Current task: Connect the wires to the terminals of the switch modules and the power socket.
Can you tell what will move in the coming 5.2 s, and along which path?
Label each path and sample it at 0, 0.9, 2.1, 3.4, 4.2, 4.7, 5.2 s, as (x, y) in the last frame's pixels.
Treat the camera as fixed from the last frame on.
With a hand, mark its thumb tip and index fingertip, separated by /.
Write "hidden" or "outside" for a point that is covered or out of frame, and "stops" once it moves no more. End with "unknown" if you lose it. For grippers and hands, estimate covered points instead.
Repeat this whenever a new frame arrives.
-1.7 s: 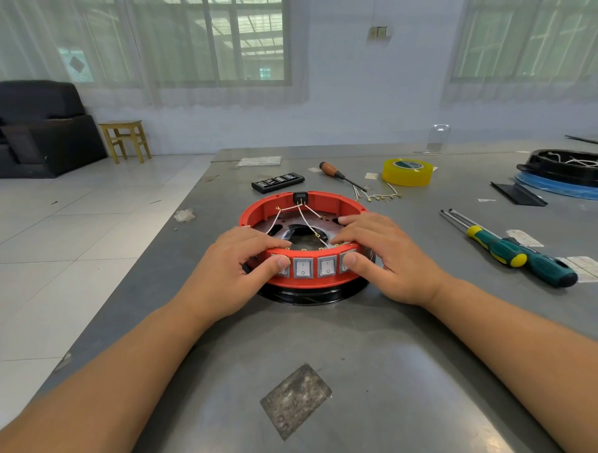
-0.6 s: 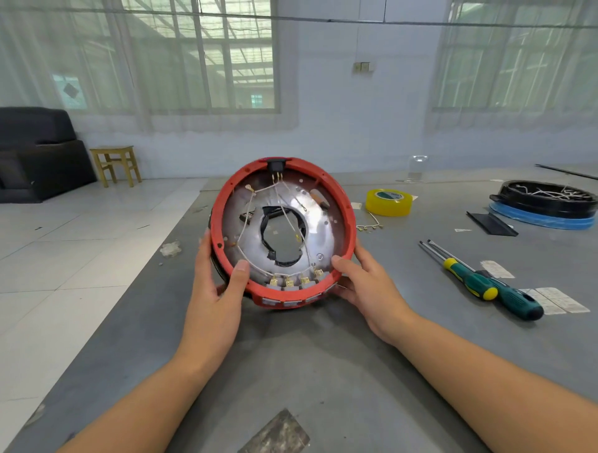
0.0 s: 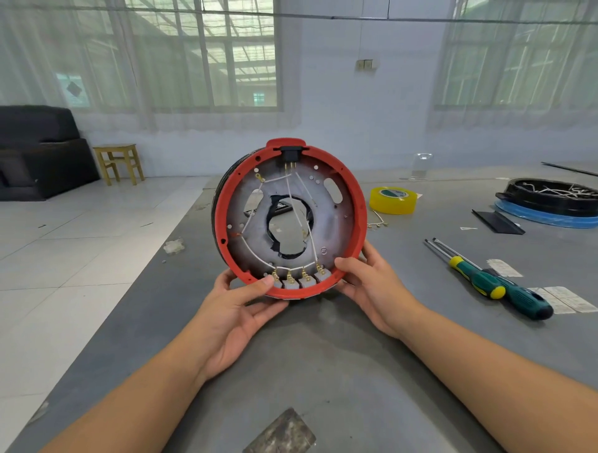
round red and black appliance housing: (289, 220) (260, 210) (254, 213) (255, 213) (289, 214) stops
long white wire with brass terminals: hidden (347, 221) (310, 292) (322, 247) (290, 226) stops
left hand: (274, 285)/(259, 264) (257, 258)/(249, 249) (251, 265)/(245, 258) (251, 265)/(247, 258) (265, 276)/(254, 258) stops
right hand: (332, 261)/(331, 237) (327, 236)/(340, 240) (329, 298)/(332, 300) (335, 283)/(334, 284) (278, 257)/(282, 249) stops

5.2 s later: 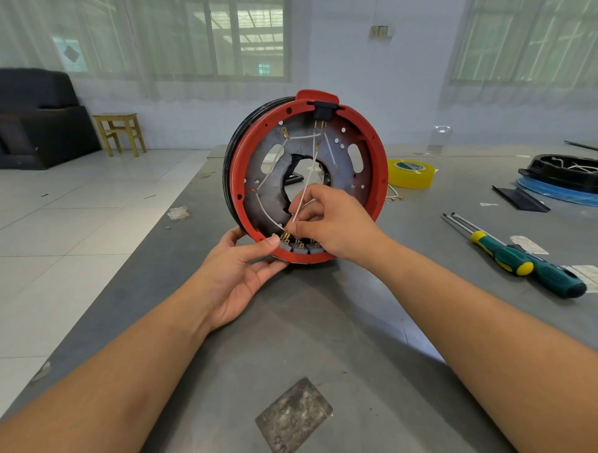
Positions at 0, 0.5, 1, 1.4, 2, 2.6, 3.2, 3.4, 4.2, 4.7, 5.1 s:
round red and black appliance housing: (307, 177) (304, 177) (306, 178) (288, 174) (276, 174) (271, 172) (272, 168) (274, 168) (261, 173) stops
long white wire with brass terminals: (306, 188) (301, 187) (299, 190) (282, 190) (270, 188) (264, 186) (265, 181) (266, 180) (254, 186) (259, 186) (259, 186)
short white wire with brass terminals: hidden hidden hidden hidden hidden hidden hidden hidden (305, 264) (308, 271) (297, 277)
left hand: (280, 246)/(267, 223) (280, 251)/(270, 230) (281, 253)/(271, 232) (273, 239)/(260, 225) (261, 237)/(256, 225) (256, 232)/(253, 222) (256, 226)/(254, 219) (259, 226)/(255, 216) (249, 235)/(244, 228) stops
right hand: (289, 227)/(294, 213) (289, 229)/(289, 220) (289, 233)/(293, 219) (301, 224)/(300, 207) (295, 249)/(298, 231) (345, 232)/(351, 225) (345, 201)/(357, 192) (343, 201)/(354, 205) (313, 291)/(301, 280) (329, 271)/(323, 274) (314, 275)/(316, 279)

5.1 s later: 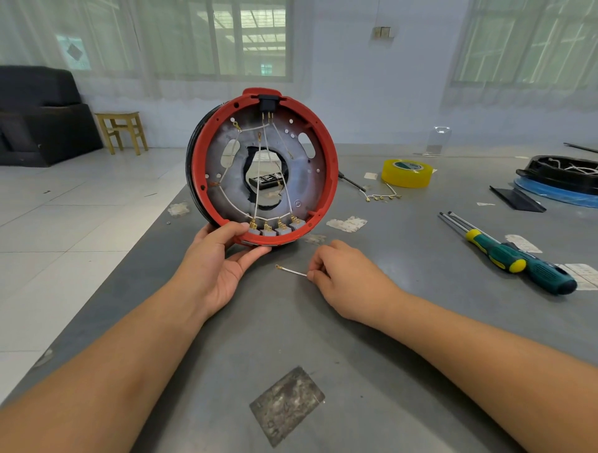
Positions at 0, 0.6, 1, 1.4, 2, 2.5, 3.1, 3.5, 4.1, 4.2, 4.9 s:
round red and black appliance housing: (263, 169) (265, 170) (269, 169) (283, 172) (285, 172) (286, 172) (287, 172) (283, 171) (281, 173) stops
long white wire with brass terminals: (258, 182) (261, 183) (264, 183) (278, 181) (280, 181) (279, 182) (280, 182) (276, 180) (270, 181) (271, 181) (265, 181)
short white wire with brass terminals: (294, 272) (301, 274) (303, 226) (291, 205) (287, 209) (287, 211) (285, 212) (283, 210) (280, 211) (280, 211) (271, 209)
left hand: (249, 230)/(243, 221) (251, 231)/(243, 219) (254, 231)/(248, 217) (261, 234)/(245, 213) (263, 234)/(247, 213) (262, 234)/(246, 214) (262, 233)/(247, 213) (261, 232)/(247, 215) (255, 232)/(253, 225) (255, 230)/(255, 226) (276, 232)/(256, 211)
right hand: (310, 270)/(313, 273) (313, 271)/(314, 274) (306, 239)/(303, 240) (288, 215)/(291, 214) (280, 221)/(286, 205) (280, 225)/(284, 209) (280, 228)/(282, 209) (281, 224)/(278, 190) (310, 244)/(319, 224) (311, 244)/(321, 226) (301, 242)/(314, 231)

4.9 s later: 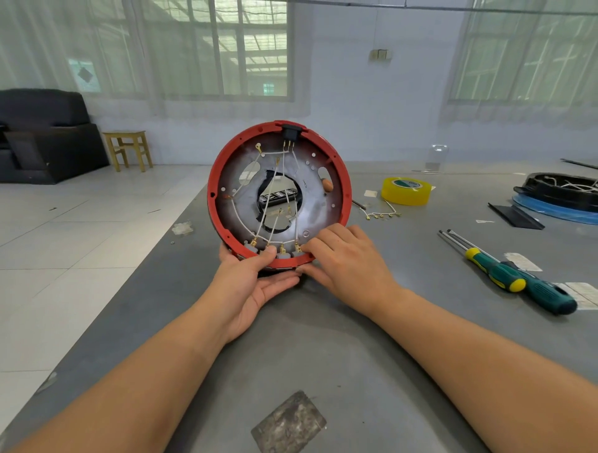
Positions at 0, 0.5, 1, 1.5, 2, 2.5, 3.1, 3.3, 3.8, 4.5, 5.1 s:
round red and black appliance housing: (279, 196) (284, 194) (279, 190) (279, 190) (280, 191) (275, 193) (269, 192) (268, 192) (269, 191) (275, 192) (285, 192)
long white wire with brass terminals: (266, 203) (275, 199) (270, 197) (270, 195) (271, 196) (267, 196) (262, 197) (261, 198) (261, 196) (267, 197) (278, 198)
short white wire with brass terminals: (273, 230) (280, 226) (278, 217) (278, 217) (279, 218) (276, 218) (271, 218) (270, 219) (271, 218) (275, 218) (283, 223)
bent white wire with brass terminals: hidden hidden hidden hidden hidden hidden (313, 270) (311, 271) (324, 268) (320, 269) (341, 245)
left hand: (277, 253)/(258, 231) (283, 250)/(248, 226) (281, 237)/(253, 220) (281, 239)/(252, 221) (282, 239)/(254, 222) (278, 240)/(247, 225) (275, 241)/(243, 226) (274, 241)/(243, 226) (275, 242)/(244, 227) (278, 244)/(245, 227) (285, 246)/(245, 222)
right hand: (302, 262)/(315, 251) (345, 245)/(346, 235) (357, 225)/(368, 208) (355, 228)/(365, 232) (346, 228)/(360, 216) (348, 250)/(342, 253) (332, 267)/(313, 258) (324, 269)/(309, 265) (316, 279)/(318, 271) (308, 285)/(312, 283) (322, 253)/(317, 249)

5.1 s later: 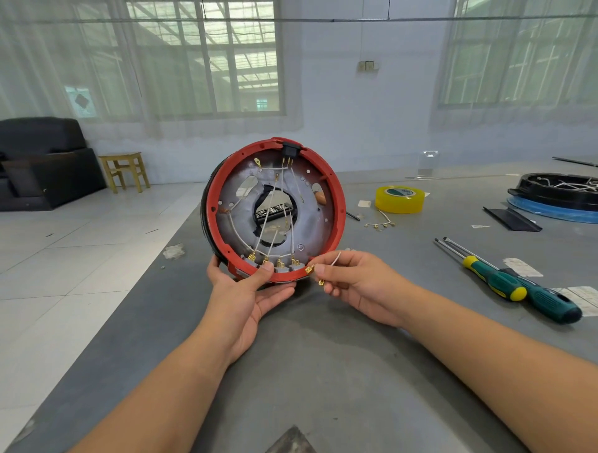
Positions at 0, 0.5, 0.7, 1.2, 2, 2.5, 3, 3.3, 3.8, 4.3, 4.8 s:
round red and black appliance housing: (274, 210) (278, 211) (286, 211) (305, 214) (315, 215) (316, 216) (318, 215) (321, 215) (324, 215) (304, 212) (299, 210)
long white wire with brass terminals: (266, 217) (271, 217) (278, 218) (299, 220) (307, 224) (309, 225) (309, 226) (312, 229) (315, 231) (293, 225) (285, 220)
short white wire with brass terminals: (273, 242) (276, 242) (281, 244) (297, 249) (303, 255) (304, 255) (303, 257) (305, 259) (308, 259) (292, 252) (286, 247)
bent white wire with brass terminals: (333, 262) (336, 260) (327, 254) (321, 259) (323, 262) (323, 261) (322, 260) (324, 261) (323, 262) (307, 262) (304, 255)
left hand: (275, 266)/(235, 243) (278, 268)/(239, 243) (280, 270)/(240, 240) (290, 277)/(246, 235) (297, 283)/(252, 234) (297, 284)/(252, 232) (297, 283)/(255, 233) (297, 283)/(256, 232) (297, 283)/(258, 232) (286, 275)/(248, 235) (278, 259)/(237, 235)
right hand: (313, 273)/(308, 268) (311, 264)/(314, 263) (309, 257)/(307, 258) (309, 258)/(303, 255) (309, 262)/(303, 263) (307, 268)/(305, 268) (307, 266)/(305, 268) (307, 266)/(308, 270) (306, 267)/(306, 272) (321, 264)/(325, 251) (311, 286)/(328, 279)

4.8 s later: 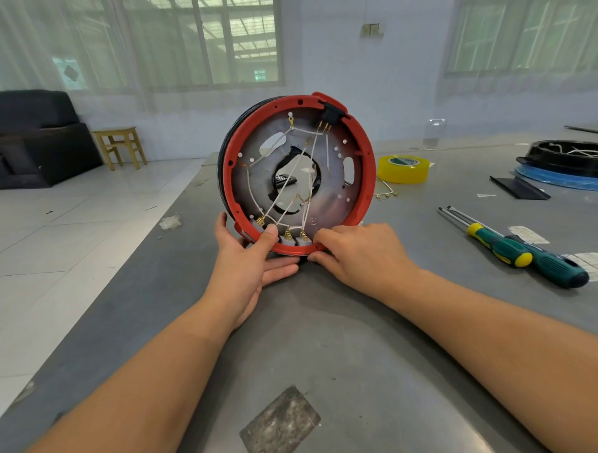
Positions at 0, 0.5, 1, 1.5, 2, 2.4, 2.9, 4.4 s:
round red and black appliance housing: (297, 175) (288, 175) (284, 177) (280, 177) (292, 179) (303, 180) stops
long white wire with brass terminals: (283, 186) (272, 188) (271, 191) (267, 191) (282, 192) (296, 193) stops
short white wire with brass terminals: (284, 214) (276, 213) (274, 218) (271, 218) (283, 220) (290, 223) (289, 220) (292, 225)
bent white wire with brass terminals: (303, 222) (295, 221) (294, 224) (291, 224) (301, 224) (305, 226) stops
left hand: (275, 226)/(232, 202) (279, 236)/(286, 243) (289, 247)/(302, 257) (292, 252)/(301, 256) (297, 255)/(305, 259) (301, 257)/(304, 252) stops
right hand: (310, 253)/(327, 246) (306, 249)/(322, 247) (308, 253)/(323, 252) (301, 252)/(314, 245) (304, 231)/(302, 237) (305, 233)/(308, 244) (305, 226)/(304, 237) (306, 235)/(308, 241)

